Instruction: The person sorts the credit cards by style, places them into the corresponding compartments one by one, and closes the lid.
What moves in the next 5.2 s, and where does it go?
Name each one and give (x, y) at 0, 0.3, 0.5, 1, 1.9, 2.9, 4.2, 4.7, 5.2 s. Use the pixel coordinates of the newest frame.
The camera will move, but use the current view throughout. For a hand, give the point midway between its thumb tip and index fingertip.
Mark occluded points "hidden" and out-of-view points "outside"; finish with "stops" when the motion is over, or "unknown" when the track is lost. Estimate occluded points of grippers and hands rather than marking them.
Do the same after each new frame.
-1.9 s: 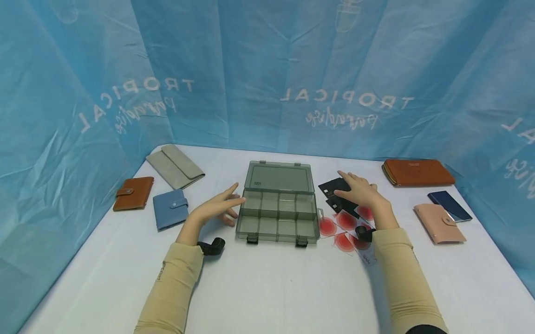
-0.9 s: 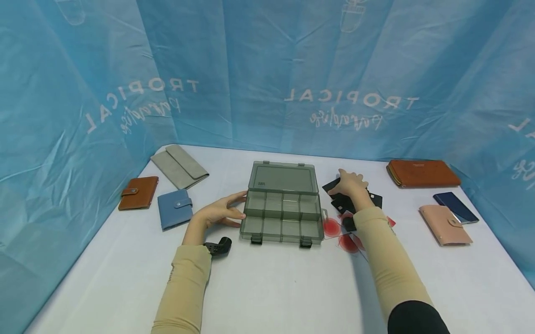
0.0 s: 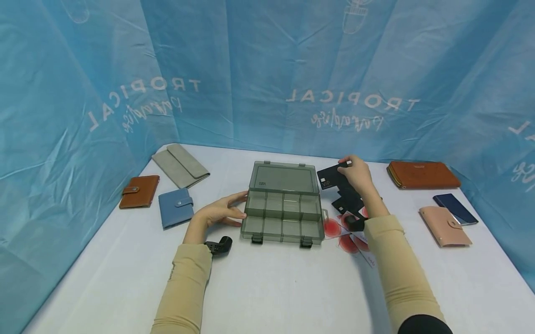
black credit card: (334, 175) (308, 179) (291, 186) (269, 201) (264, 207) stops
black credit card: (344, 204) (344, 204) (344, 204) (344, 204) (344, 204) (343, 203) (327, 187) (301, 204) (300, 207)
right hand: (332, 165) (307, 169) (292, 177) (272, 193) (268, 198) (338, 193) (327, 182) (302, 199) (301, 201)

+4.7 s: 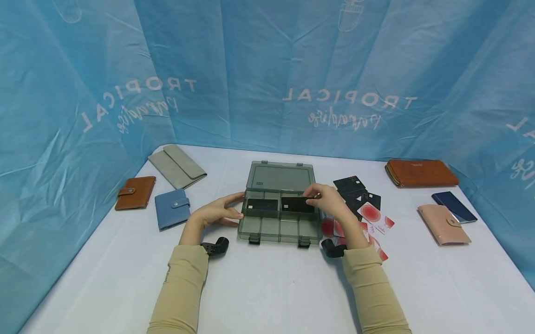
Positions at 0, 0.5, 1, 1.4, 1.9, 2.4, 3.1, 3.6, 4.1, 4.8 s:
black credit card: (348, 184) (348, 184) (348, 184) (346, 183) (341, 188) (344, 186) (323, 176) (279, 190) (264, 204) (261, 205)
right hand: (299, 198) (299, 201) (316, 189) (348, 183) (341, 191) (345, 183) (323, 165) (272, 180) (260, 194) (258, 197)

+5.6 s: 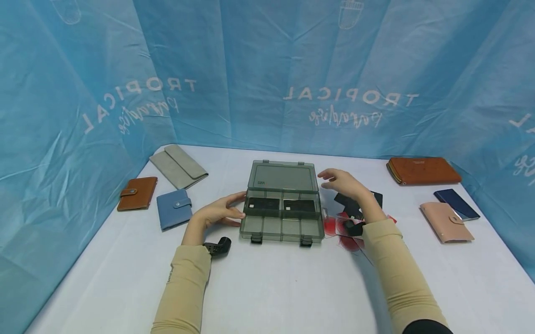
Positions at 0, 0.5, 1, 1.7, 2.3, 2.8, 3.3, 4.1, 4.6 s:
black credit card: (344, 199) (344, 193) (341, 189) (332, 175) (305, 187) (302, 204) (299, 208) stops
black credit card: (354, 210) (354, 210) (354, 210) (354, 210) (354, 210) (354, 210) (353, 208) (353, 205) (364, 188)
red and white card: (349, 226) (349, 226) (349, 226) (349, 226) (349, 226) (349, 226) (349, 226) (349, 226) (349, 198)
right hand: (313, 180) (338, 191) (334, 188) (331, 174) (307, 182) (300, 198) (311, 191) (346, 205) (357, 183)

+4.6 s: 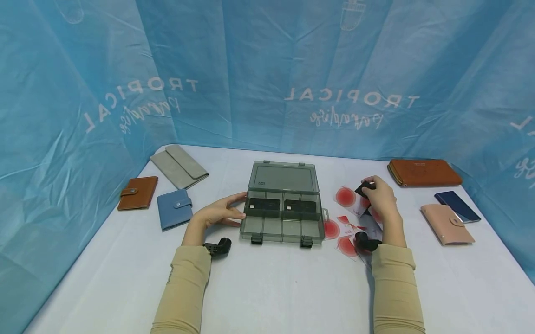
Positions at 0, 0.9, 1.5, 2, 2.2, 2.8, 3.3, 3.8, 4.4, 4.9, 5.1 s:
black credit card: (364, 189) (319, 181) (268, 198) (264, 203) stops
black credit card: (375, 200) (375, 200) (375, 200) (375, 200) (375, 200) (375, 200) (370, 193) (353, 188) (356, 185) (357, 182) (344, 177)
right hand: (358, 184) (321, 170) (270, 190) (271, 198) (270, 200) (312, 185) (354, 205) (351, 191) (356, 192) (361, 178) (349, 175)

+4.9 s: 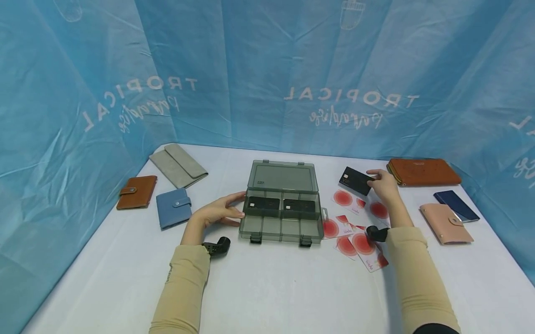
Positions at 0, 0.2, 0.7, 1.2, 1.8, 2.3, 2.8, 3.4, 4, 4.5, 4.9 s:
black credit card: (356, 182) (343, 176) (309, 188) (300, 205) stops
red and white card: (349, 200) (349, 200) (349, 200) (349, 200) (349, 200) (346, 199) (346, 199) (340, 187) (295, 198) (264, 222) (259, 224)
right hand: (360, 177) (349, 174) (314, 183) (302, 200) (309, 196) (340, 199) (342, 200) (336, 181) (290, 188) (266, 215) (266, 220)

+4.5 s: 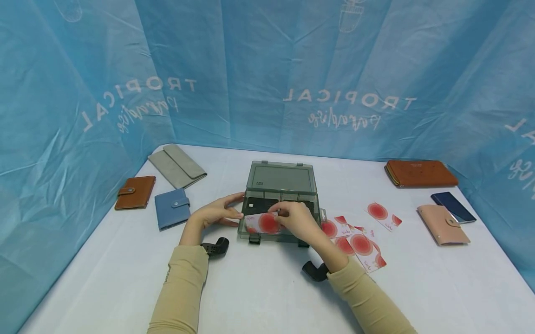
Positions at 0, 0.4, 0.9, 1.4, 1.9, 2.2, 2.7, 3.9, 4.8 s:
red and white card: (335, 227) (335, 227) (335, 227) (335, 227) (332, 229) (334, 227) (346, 220) (301, 220) (297, 228)
right hand: (265, 215) (265, 221) (265, 221) (306, 206) (324, 229) (329, 228) (341, 212) (305, 212) (300, 222)

